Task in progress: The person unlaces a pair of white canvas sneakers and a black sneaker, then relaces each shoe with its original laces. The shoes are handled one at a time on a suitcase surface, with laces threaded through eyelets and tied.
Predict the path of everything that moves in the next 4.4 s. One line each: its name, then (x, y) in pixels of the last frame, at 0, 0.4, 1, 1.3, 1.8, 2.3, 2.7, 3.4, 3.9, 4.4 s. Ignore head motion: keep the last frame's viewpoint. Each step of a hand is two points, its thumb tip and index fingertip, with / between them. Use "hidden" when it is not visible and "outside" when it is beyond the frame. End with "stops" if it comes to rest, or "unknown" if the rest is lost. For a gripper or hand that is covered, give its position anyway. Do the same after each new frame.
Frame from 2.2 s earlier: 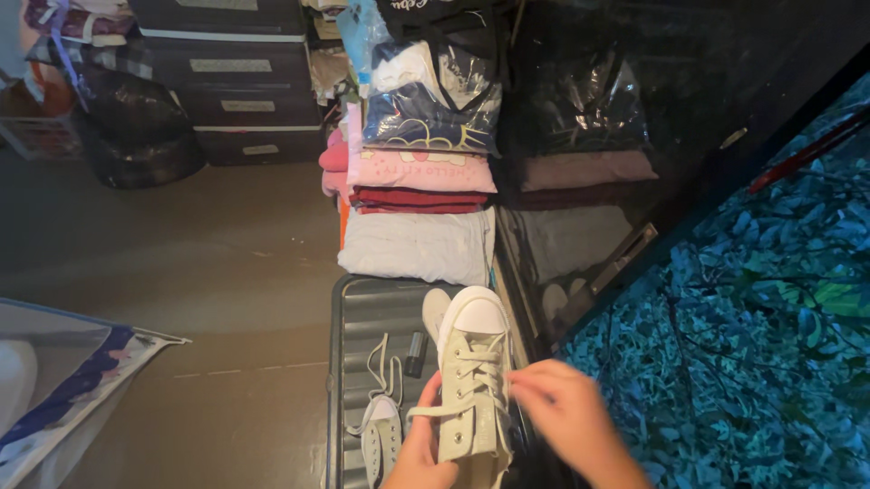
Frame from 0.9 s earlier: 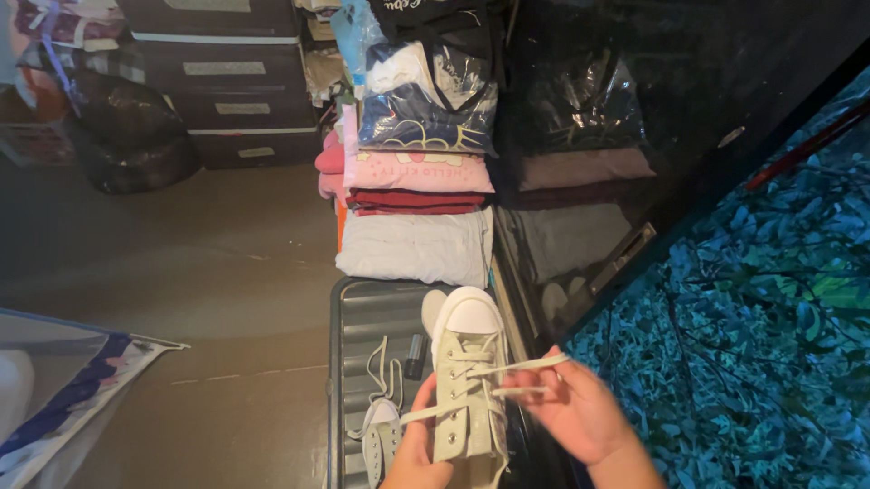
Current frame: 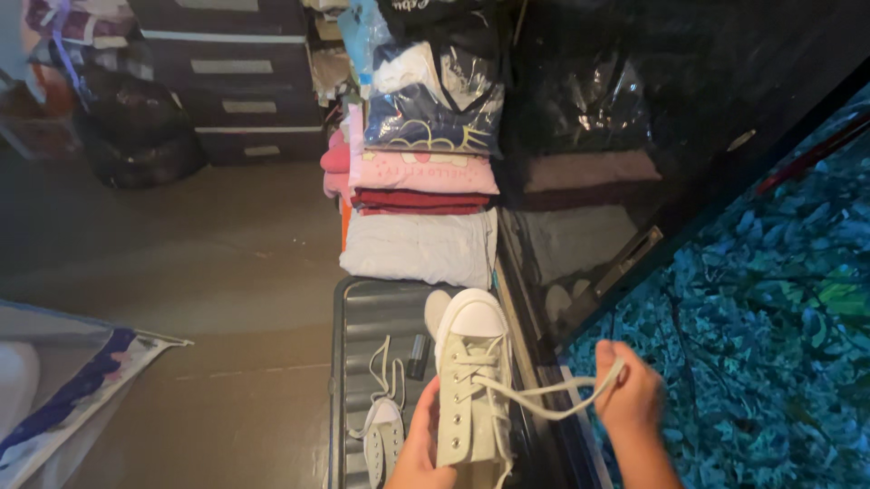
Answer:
off-white shoelace: (527, 393) (483, 376) (473, 369) (474, 367) (479, 367) (482, 371) (477, 369) (481, 368) (492, 393) (504, 418)
left hand: (460, 450)/(443, 376) (456, 454)/(445, 376) (445, 459)/(436, 377) (453, 462)/(441, 379) (456, 458)/(443, 377) (455, 460)/(445, 376) (451, 461)/(440, 376) (453, 460)/(442, 376) (463, 442)/(444, 374) (452, 439)/(436, 368)
right hand: (594, 338)/(598, 359) (536, 391)/(527, 367) (476, 413)/(476, 396) (484, 400)/(479, 386) (480, 418)/(484, 401) (499, 411)/(491, 394) (477, 411)/(480, 401) (494, 417)/(481, 401) (538, 431)/(539, 442) outside/(670, 473)

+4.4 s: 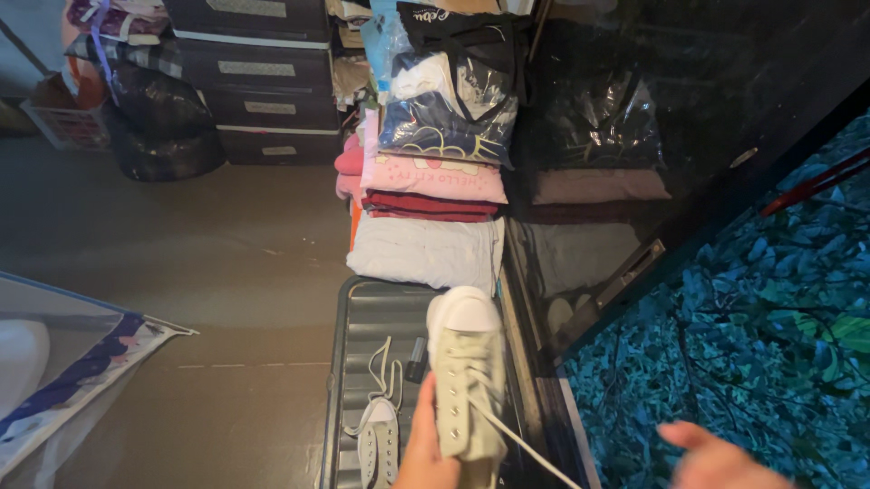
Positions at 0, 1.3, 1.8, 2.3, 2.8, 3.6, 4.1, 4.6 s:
beige canvas sneaker: (469, 387) (466, 383) (448, 378) (439, 379) (420, 376) (428, 377) (431, 382) (441, 387)
off-white shoelace: (500, 422) (471, 365) (443, 355) (426, 351) (430, 360) (426, 368) (427, 372) (448, 382)
left hand: (448, 443)/(435, 371) (439, 447)/(430, 369) (422, 446)/(414, 368) (423, 408)/(413, 368) (398, 438)/(390, 368) (413, 455)/(393, 369) (417, 458)/(399, 371) (422, 454)/(407, 377)
right hand: outside/(667, 483) (497, 344)/(492, 345) (458, 353)/(458, 349) (425, 376)/(428, 372) (459, 365)/(455, 356) (439, 381)/(438, 369) (432, 379)/(439, 374) (455, 379)/(464, 406)

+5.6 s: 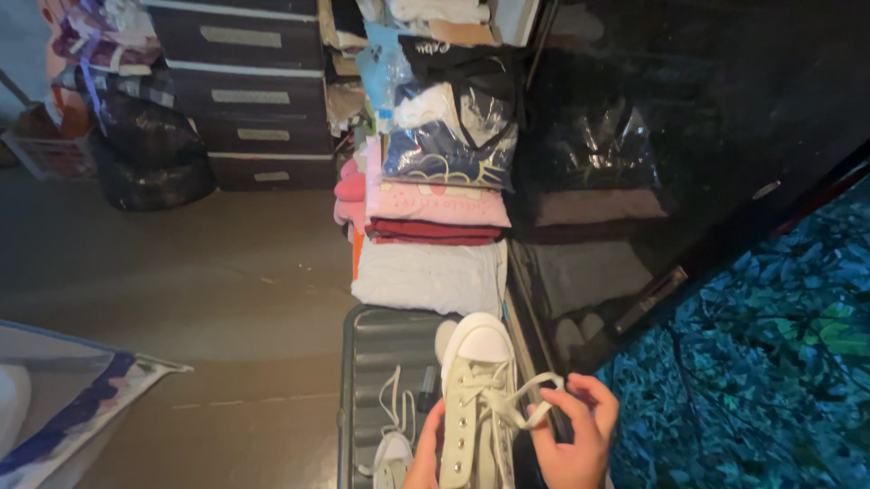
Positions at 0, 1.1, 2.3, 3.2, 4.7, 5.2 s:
beige canvas sneaker: (477, 407) (488, 418) (492, 425) (495, 423) (494, 426) (503, 422)
off-white shoelace: (511, 402) (504, 410) (515, 417) (514, 409) (569, 398) (521, 402)
left hand: (466, 442)/(450, 399) (493, 483)/(455, 411) outside/(462, 417) outside/(463, 416) (455, 421)/(482, 418) outside/(470, 415)
right hand: (534, 409)/(549, 390) (559, 404)/(563, 413) (527, 435)/(527, 423) (529, 387)/(529, 382) (717, 351)/(727, 336) (510, 435)/(512, 420)

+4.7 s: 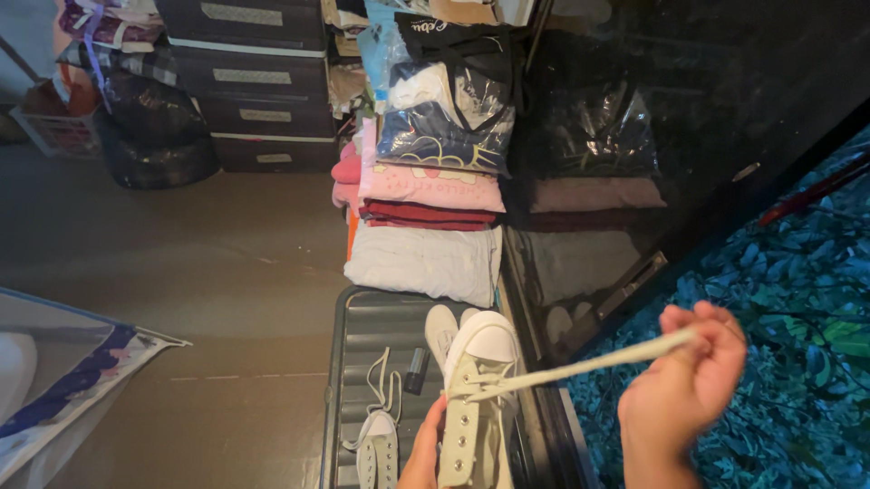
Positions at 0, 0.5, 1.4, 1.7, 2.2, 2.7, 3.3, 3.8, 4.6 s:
beige canvas sneaker: (478, 406) (485, 402) (489, 403) (470, 406) (428, 402) (442, 420) (433, 456) (430, 458) (422, 478)
off-white shoelace: (544, 378) (496, 380) (510, 381) (616, 284) (726, 364) (537, 476) (510, 484) outside (369, 433)
left hand: (439, 400)/(467, 398) (481, 473)/(453, 395) (480, 470)/(462, 392) (449, 471)/(445, 396) (419, 449)/(407, 394) (434, 470)/(419, 413) outside outside (349, 467)/(346, 459)
right hand: (693, 332)/(703, 317) (483, 412)/(485, 397) (527, 350)/(534, 341) (738, 181)/(754, 168) (713, 137)/(720, 123) (454, 485)/outside (450, 488)/outside outside (428, 406)/(429, 389)

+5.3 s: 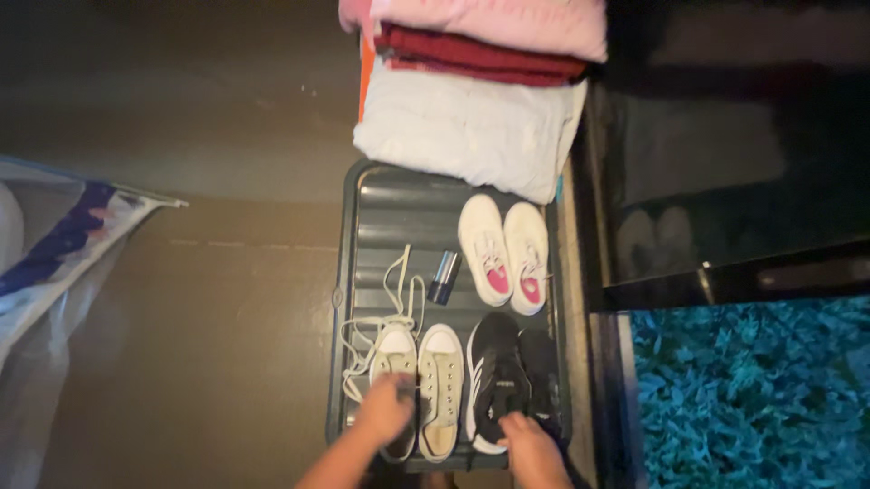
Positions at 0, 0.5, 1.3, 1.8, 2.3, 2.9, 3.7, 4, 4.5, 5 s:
black Adidas sneaker: (496, 382) (519, 451) outside (549, 482) (543, 458) (548, 464) (512, 445) (589, 470) (550, 386) (515, 393)
black shoelace: (499, 371) (526, 430) (586, 484) (608, 451) (538, 395) (545, 410) (595, 451) (582, 407) (581, 463) outside
left hand: (408, 398)/(411, 376) outside/(452, 400) outside/(472, 419) outside/(469, 401) outside/(464, 384) outside/(466, 392) outside/(450, 387) outside/(484, 397) outside outside
right hand: (508, 441)/(501, 422) outside outside (743, 466)/(735, 450) outside (823, 448)/outside outside/(858, 488) outside/(537, 471) (554, 472)/(544, 437) (559, 438)/(566, 383)

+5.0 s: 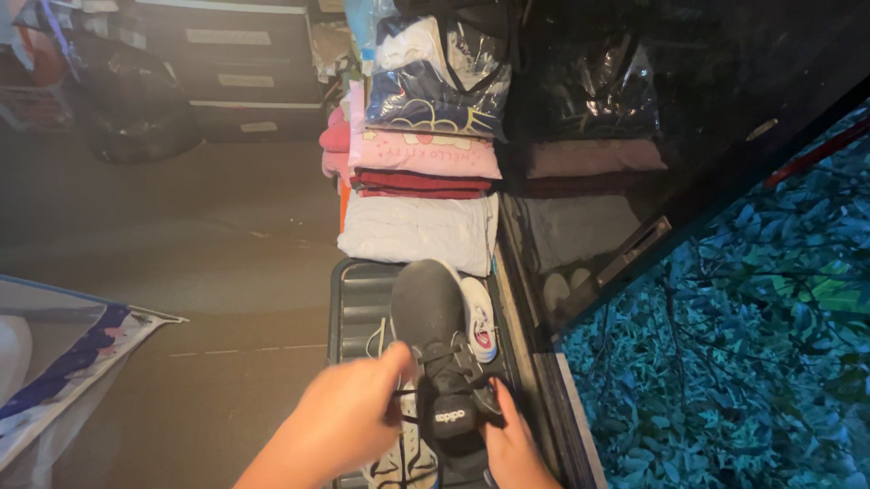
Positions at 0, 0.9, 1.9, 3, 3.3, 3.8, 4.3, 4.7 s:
black Adidas sneaker: (442, 364) (472, 350) (467, 357) (462, 353) (497, 340) (482, 341) (470, 337) (512, 333)
black shoelace: (415, 384) (426, 366) (468, 358) (470, 371) (487, 334) (491, 343) (487, 342) (498, 343)
left hand: (398, 387)/(397, 369) (342, 318)/(400, 361) (409, 400)/(421, 387) (458, 424)/(452, 413) (420, 452)/(427, 428) (478, 380)/(482, 362) (475, 401)/(479, 382) (463, 406)/(458, 383)
right hand: (485, 412)/(489, 378) (494, 415)/(489, 413) (499, 423)/(497, 405) (503, 415)/(497, 399) (516, 406)/(520, 407) (505, 406)/(509, 378) (503, 411)/(514, 374) (527, 396)/(549, 359)

